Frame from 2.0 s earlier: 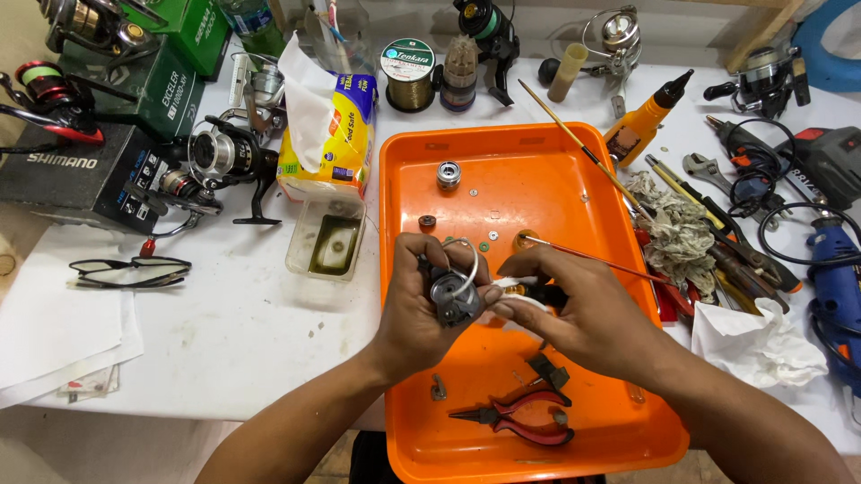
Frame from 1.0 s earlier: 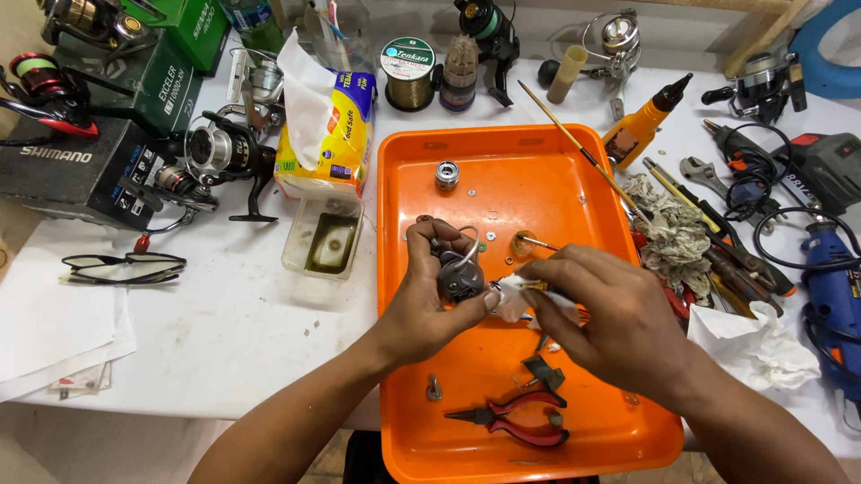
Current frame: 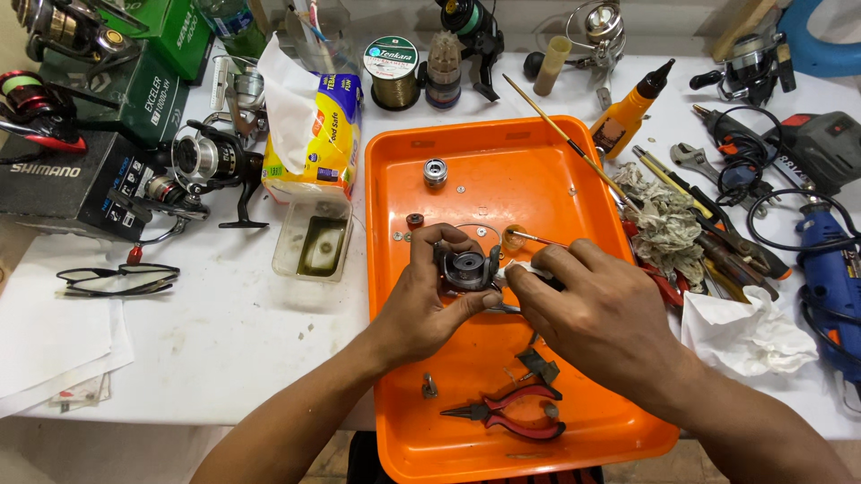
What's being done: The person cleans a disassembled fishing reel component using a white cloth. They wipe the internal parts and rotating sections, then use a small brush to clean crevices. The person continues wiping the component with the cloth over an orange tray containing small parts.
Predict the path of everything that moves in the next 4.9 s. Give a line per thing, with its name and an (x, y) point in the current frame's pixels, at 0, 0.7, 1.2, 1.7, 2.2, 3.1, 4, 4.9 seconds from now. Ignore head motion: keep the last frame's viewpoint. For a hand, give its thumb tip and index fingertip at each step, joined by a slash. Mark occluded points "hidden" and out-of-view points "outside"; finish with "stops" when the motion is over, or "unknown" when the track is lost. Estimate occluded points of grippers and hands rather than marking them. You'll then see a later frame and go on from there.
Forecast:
dark grey reel rotor with wire bail: (467, 268) (462, 263) (458, 257) (463, 267) (460, 265) (449, 271) (465, 285) (474, 287)
small white wiping cloth: (506, 276) (502, 290) (517, 263) (505, 288) (494, 288) (498, 322) (506, 319) (517, 318)
small black-handled tool with orange collar: (543, 278) (537, 286) (547, 282) (558, 277) (547, 286) (548, 300) hidden hidden
left hand: (494, 297)/(464, 249) (488, 295)/(456, 247) (482, 287)/(448, 245) (479, 296)/(452, 250) (481, 294)/(450, 249) (477, 300)/(435, 254) (484, 326)/(448, 272) (491, 319)/(456, 279)
right hand: (526, 278)/(521, 281) (509, 288)/(509, 276) (530, 259)/(539, 265) (529, 279)/(508, 272) (526, 284)/(497, 276) (528, 314)/(520, 290) (523, 320)/(521, 314) (520, 310)/(525, 300)

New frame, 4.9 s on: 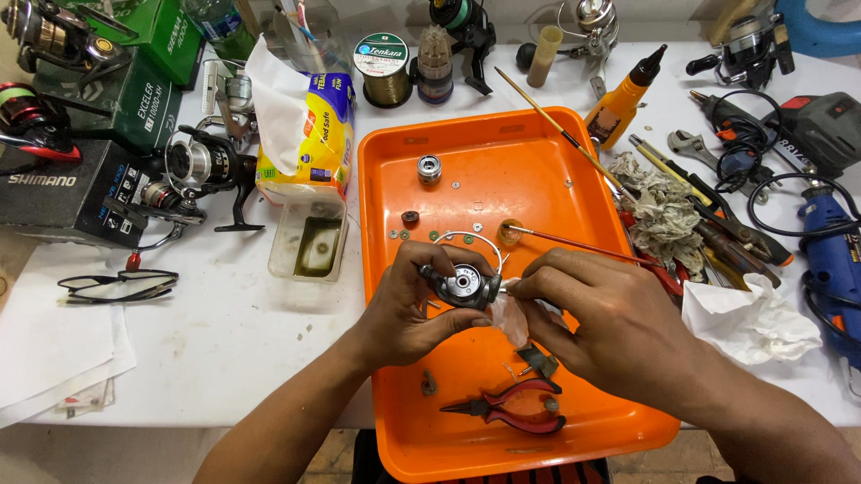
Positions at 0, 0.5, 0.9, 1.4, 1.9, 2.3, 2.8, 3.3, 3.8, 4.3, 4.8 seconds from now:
dark grey reel rotor with wire bail: (464, 284) (468, 284) (448, 275) (460, 288) (461, 285) (461, 280) (452, 276) (459, 277) (456, 283) stops
small white wiping cloth: (509, 313) (509, 315) (518, 309) (504, 323) (505, 308) (504, 304) (511, 315) (498, 307) (500, 328) (502, 337) (493, 311)
small black-handled tool with orange collar: hidden hidden (574, 295) hidden hidden hidden hidden hidden (553, 314) (541, 306) (529, 299)
left hand: (482, 316)/(446, 276) (493, 315)/(456, 281) (453, 305)/(424, 258) (479, 326)/(439, 275) (480, 319)/(440, 274) (482, 311)/(439, 274) (461, 309)/(426, 261) (481, 309)/(437, 270) (477, 323)/(430, 275) (458, 328)/(432, 272) (473, 329)/(434, 268)
right hand: (511, 305)/(516, 295) (517, 300)/(525, 301) (538, 299)/(529, 286) (517, 323)/(514, 311) (517, 313)/(517, 301) (521, 300)/(513, 291) (534, 313)/(525, 300) (509, 314)/(509, 302) (516, 322)/(512, 314) (526, 332)/(513, 323) (513, 320)/(503, 308)

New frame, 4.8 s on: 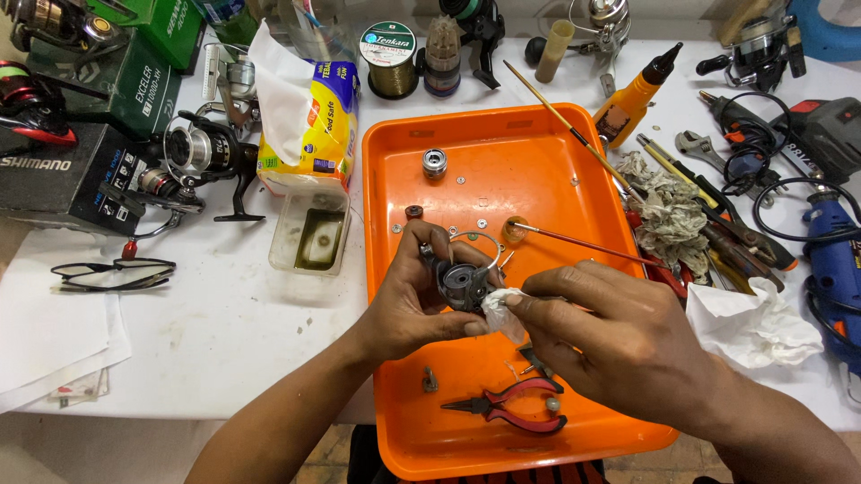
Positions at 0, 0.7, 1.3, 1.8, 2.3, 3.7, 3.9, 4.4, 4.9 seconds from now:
dark grey reel rotor with wire bail: (461, 284) (461, 290) (474, 284) (463, 274) (462, 275) (458, 279) (463, 282) (458, 270) (455, 267)
small white wiping cloth: (503, 311) (502, 320) (519, 291) (517, 328) (503, 309) (518, 298) (511, 303) (503, 280) (496, 279)
left hand: (481, 328)/(443, 264) (487, 325)/(443, 268) (502, 317)/(456, 280) (476, 312)/(434, 257) (489, 317)/(437, 265) (464, 310)/(434, 259) (468, 316)/(440, 263) (479, 301)/(433, 257) (474, 298)/(428, 256)
right hand: (524, 320)/(514, 307) (524, 326)/(512, 317) (537, 308)/(525, 299) (538, 321)/(527, 308) (516, 312)/(511, 301) (534, 309)/(528, 291) (527, 317)/(527, 301) (511, 291)/(514, 278) (508, 287)/(506, 275)

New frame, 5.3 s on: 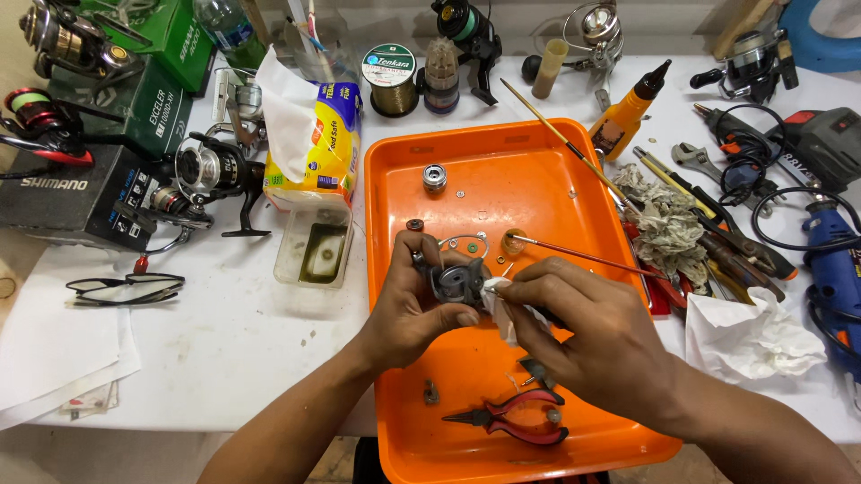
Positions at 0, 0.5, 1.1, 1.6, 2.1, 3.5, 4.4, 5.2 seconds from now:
small white wiping cloth: (499, 305) (498, 334) (488, 304) (491, 294) (491, 310) (493, 319) (493, 330) (489, 329)
right hand: (511, 306)/(506, 293) (518, 323)/(514, 310) (500, 306)/(500, 296) (491, 300)/(500, 292) (509, 309)/(503, 301) (519, 317)/(492, 301) (511, 321)/(488, 301) (505, 320)/(491, 299)

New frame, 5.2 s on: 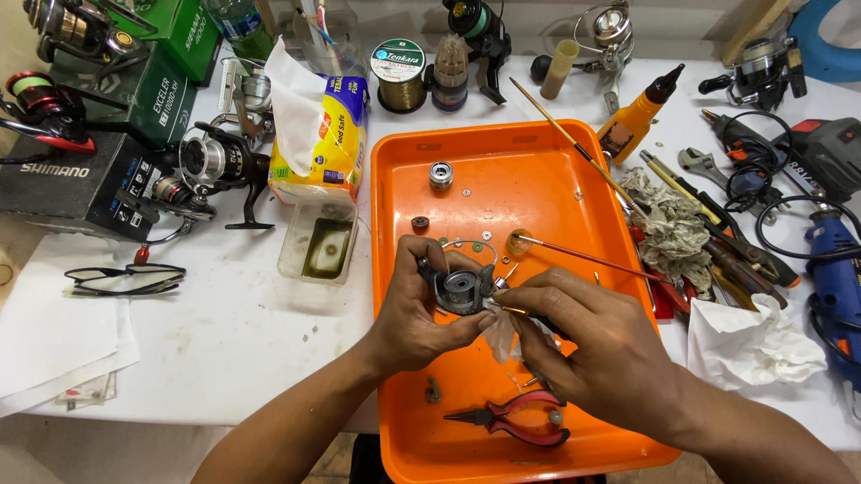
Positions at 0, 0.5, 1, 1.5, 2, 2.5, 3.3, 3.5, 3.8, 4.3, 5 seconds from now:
small white wiping cloth: (499, 329) (504, 343) (506, 344) (519, 304) (510, 310) (516, 318) (509, 296) (510, 293) (515, 326) (531, 303) (540, 300)
small black-handled tool with orange collar: (545, 323) (553, 326) (558, 326) hidden hidden hidden (556, 312) (555, 312) (572, 317) (582, 290) (584, 279)
left hand: (489, 318)/(441, 274) (494, 322)/(442, 283) (496, 321)/(446, 281) (487, 322)/(438, 277) (489, 327)/(446, 279) (484, 322)/(440, 273) (491, 320)/(444, 273) (490, 318)/(446, 272) (476, 320)/(444, 267) (464, 324)/(470, 234) (506, 332)/(472, 233)
right hand: (515, 320)/(501, 299) (519, 326)/(506, 314) (530, 322)/(509, 313) (536, 300)/(524, 288) (538, 317)/(515, 307) (544, 322)/(527, 311) (513, 314)/(511, 298) (518, 311)/(511, 293) (537, 316)/(518, 301) (553, 295)/(543, 274) (527, 306)/(536, 258)

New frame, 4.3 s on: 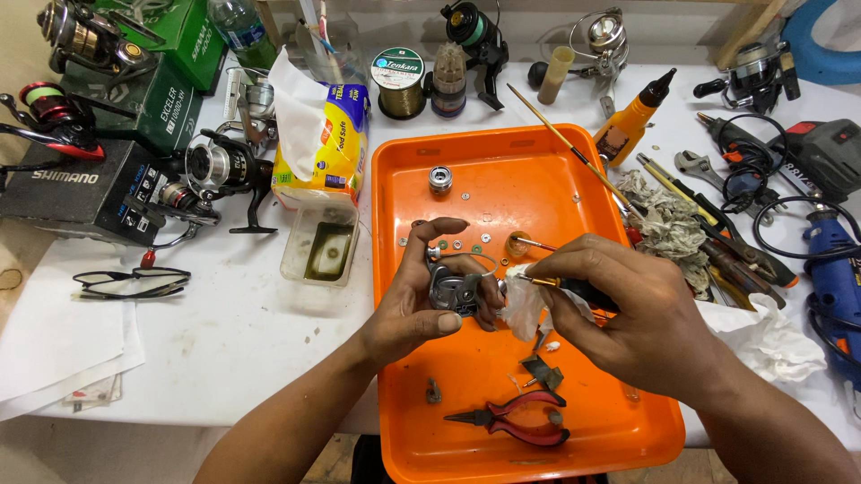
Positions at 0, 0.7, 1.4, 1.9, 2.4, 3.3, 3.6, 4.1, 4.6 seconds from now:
dark grey reel rotor with wire bail: (455, 290) (471, 292) (473, 291) (477, 304) (481, 314) (474, 301) (475, 301) (478, 302) (468, 290)
small white wiping cloth: (525, 301) (534, 299) (522, 302) (495, 321) (498, 313) (501, 307) (497, 304) (504, 297) (585, 220)
small black-handled tool with orange collar: (574, 288) (576, 278) (552, 289) (518, 301) (523, 299) (524, 298) (517, 302) (527, 293) (606, 188)
left hand: (459, 322)/(466, 235) (502, 331)/(468, 234) (506, 326)/(473, 245) (503, 347)/(489, 263) (510, 347)/(493, 259) (494, 314)/(478, 247) (491, 313)/(480, 249) (491, 322)/(476, 251) (498, 325)/(455, 250)
right hand: (546, 293)/(536, 273) (522, 305)/(530, 257) (511, 309)/(518, 288) (474, 327)/(498, 291) (490, 307)/(506, 292) (484, 310)/(504, 287) (488, 314)/(497, 292) (498, 302)/(502, 289) (582, 195)/(593, 177)

